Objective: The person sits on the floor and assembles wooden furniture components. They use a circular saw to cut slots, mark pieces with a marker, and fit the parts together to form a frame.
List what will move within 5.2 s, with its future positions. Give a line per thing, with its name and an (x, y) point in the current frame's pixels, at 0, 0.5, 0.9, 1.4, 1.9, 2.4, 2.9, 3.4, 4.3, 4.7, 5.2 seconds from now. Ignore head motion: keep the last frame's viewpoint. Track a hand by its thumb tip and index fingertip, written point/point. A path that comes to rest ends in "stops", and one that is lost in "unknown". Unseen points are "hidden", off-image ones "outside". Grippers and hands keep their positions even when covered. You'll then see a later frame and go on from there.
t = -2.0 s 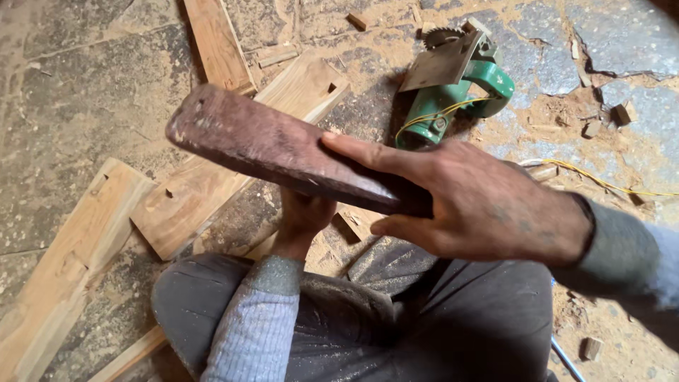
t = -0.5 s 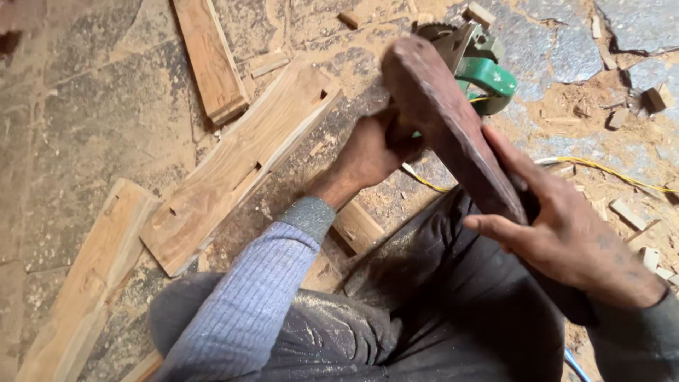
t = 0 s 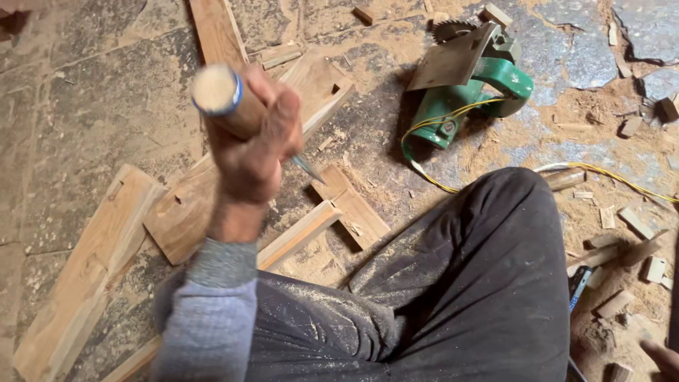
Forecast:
dark wooden mallet: (486, 161) (486, 168) (487, 174) outside (648, 238) (594, 155) hidden hidden hidden hidden hidden
wide chisel with blue band: (249, 119) (400, 118) (399, 121) (199, 186) (406, 115) (389, 122) (246, 108) (342, 196) (620, 274) stops
long slotted rail with tenon: (278, 248) (278, 248) (278, 248) (278, 248) (278, 248) (278, 248) (278, 248) (278, 248) (192, 275) (121, 253) (119, 246)
left hand: (294, 97)/(286, 107) (425, 132)/(414, 122) (429, 145)/(418, 143) (204, 165)/(199, 169) (425, 129)/(413, 124) (417, 139)/(402, 127) (306, 90)/(290, 103) (328, 183)/(329, 205) (231, 218)/(262, 219) (115, 222)/(167, 207) (135, 128)/(148, 134)

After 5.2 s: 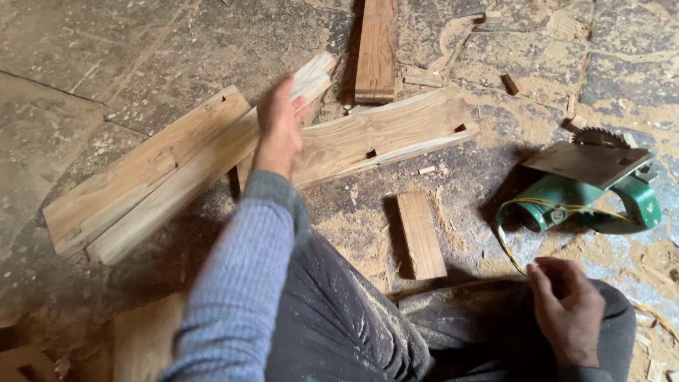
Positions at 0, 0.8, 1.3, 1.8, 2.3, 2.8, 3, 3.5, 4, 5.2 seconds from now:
long slotted rail with tenon: (212, 161) (256, 174) (277, 183) (277, 176) (258, 199) (271, 204) (278, 197) (276, 191) (260, 196) (234, 197)
green circular saw: (587, 183) (587, 183) (587, 183) (587, 183) (587, 183) (590, 190) (582, 180) (559, 139) (494, 172) (562, 184)
left hand: (291, 76)/(289, 84) (300, 181)/(301, 160) (345, 166)/(336, 194) (252, 173)/(283, 146) (286, 181)/(307, 165) (316, 184)/(332, 169) (319, 181)/(338, 163) (333, 166)/(356, 147) (331, 161)/(351, 148) (262, 189)/(297, 144)
right hand: (534, 268)/(539, 262) (474, 249)/(477, 227) (454, 158)/(437, 175) (441, 150)/(422, 162) (663, 238)/(607, 226) (653, 197)/(647, 200) (653, 184)/(643, 182) (620, 94)/(595, 96) (513, 129)/(525, 143) (634, 156)/(632, 171)

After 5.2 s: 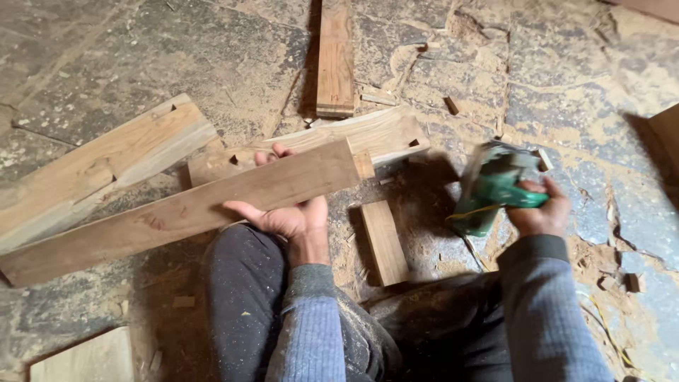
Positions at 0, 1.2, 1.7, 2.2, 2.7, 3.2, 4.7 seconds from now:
long slotted rail with tenon: (191, 214) (208, 76) (292, 44) (381, 17) (449, 55) (435, 76) (429, 85)
wide curved board with mortises: (318, 140) (318, 140) (318, 140) (318, 140) (318, 140) (266, 192) (272, 189)
green circular saw: (496, 191) (522, 203) stops
left hand: (226, 204)/(261, 157) (276, 103)/(216, 107) (375, 92)/(310, 78) (444, 70)/(403, 46) (491, 59)/(446, 25) (473, 121)/(432, 69) (463, 129)/(427, 90)
right hand: (546, 167)/(546, 179) (439, 248)/(446, 232) (432, 249)/(439, 237) (435, 249)/(445, 230) (438, 246)/(450, 228) (433, 251)/(440, 233) (432, 260)/(435, 246)

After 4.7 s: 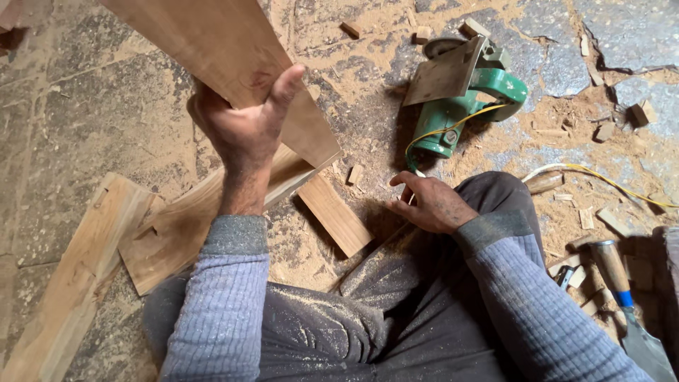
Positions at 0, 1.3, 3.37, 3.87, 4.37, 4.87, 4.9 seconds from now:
long slotted rail with tenon: (228, 53) (274, 66) (277, 81) (281, 72) (284, 64) stops
wide curved board with mortises: (207, 218) (186, 234) (217, 213) (267, 182) (300, 163) (162, 205) (152, 207)
red marker cap: hidden hidden hidden hidden (553, 332) (475, 253) (470, 249)
left hand: (295, 77)/(242, 55) (311, 68)/(259, 34) (239, 36)/(232, 26) unknown
right hand: (391, 203)/(395, 185) (393, 205)/(397, 186) (388, 209)/(394, 188) (409, 189)/(407, 173) (569, 334)/(577, 346) (569, 270)/(577, 279) (573, 259)/(578, 272)

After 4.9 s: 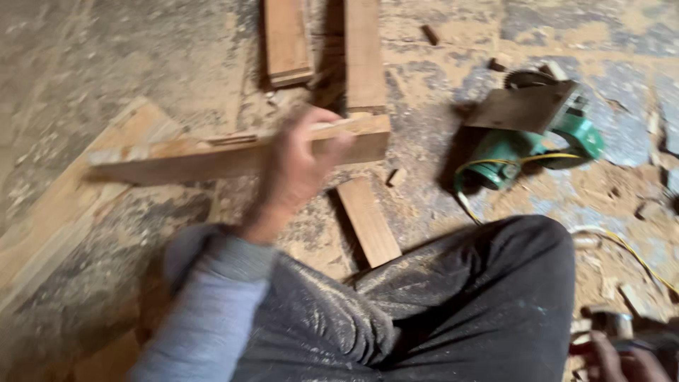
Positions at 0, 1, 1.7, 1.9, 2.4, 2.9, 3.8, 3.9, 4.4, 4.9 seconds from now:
red-tipped marker: hidden (465, 128) (411, 82) (410, 79) (404, 78) (412, 125) (413, 118) (405, 114) (463, 176) (434, 207)
red marker cap: (481, 286) (401, 143) (412, 147) (408, 147) (407, 148) (381, 150) (384, 145) (382, 145) (405, 173) (390, 205)
left hand: (350, 140)/(337, 129) (386, 149)/(370, 154) (392, 154)/(370, 151) (390, 153)/(369, 149) (390, 153)/(366, 147) (363, 155)/(349, 163) (365, 151)/(348, 163) (365, 149)/(350, 158) (371, 144)/(367, 183) (375, 173)/(379, 213)
right hand: (578, 326)/(578, 339) (441, 130)/(441, 125) (391, 82)/(394, 85) (392, 84)/(395, 85) (390, 81)/(391, 82) (386, 122)/(390, 121) (389, 116)/(396, 123) (387, 111)/(392, 116) (447, 165)/(440, 176) (397, 193)/(399, 200)

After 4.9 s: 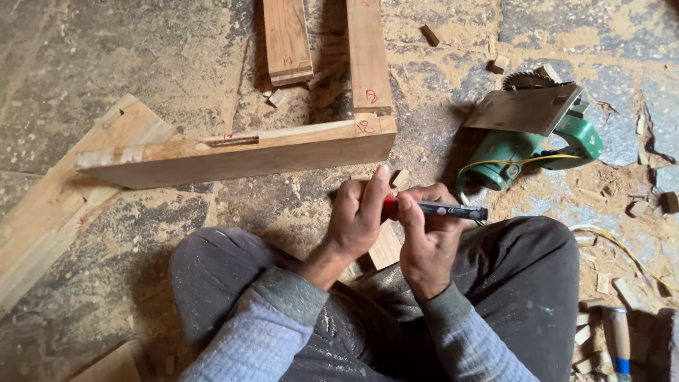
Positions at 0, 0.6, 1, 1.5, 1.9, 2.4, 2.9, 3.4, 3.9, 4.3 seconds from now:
long slotted rail with tenon: (368, 53) (368, 53) (368, 53) (357, 13) (385, 4) (393, 4) outside outside outside outside
wide curved board with mortises: (239, 154) (239, 154) (242, 157) (234, 160) (244, 160) (246, 173) (268, 131) (268, 127) (275, 128) (289, 137)
red-tipped marker: (443, 209) (636, 202) hidden hidden hidden hidden hidden hidden hidden hidden
red marker cap: (388, 206) (604, 239) hidden hidden hidden hidden hidden hidden hidden hidden
left hand: (382, 176)/(385, 215) (375, 176)/(359, 155) (339, 165)/(315, 138) (353, 158)/(315, 131) (362, 168)/(325, 137) (350, 188)/(331, 141) (358, 144)/(346, 97) (374, 147)/(347, 88) (314, 159)/(301, 99) (303, 175)/(286, 94)
right hand: (406, 196)/(407, 202) (613, 213)/(600, 216) (572, 188)/(576, 190) (353, 51)/(366, 79) (377, 58)/(394, 76) (377, 75)/(407, 66) (412, 118)/(411, 118) (426, 91)/(426, 87) (399, 89)/(436, 50) (414, 52)/outside

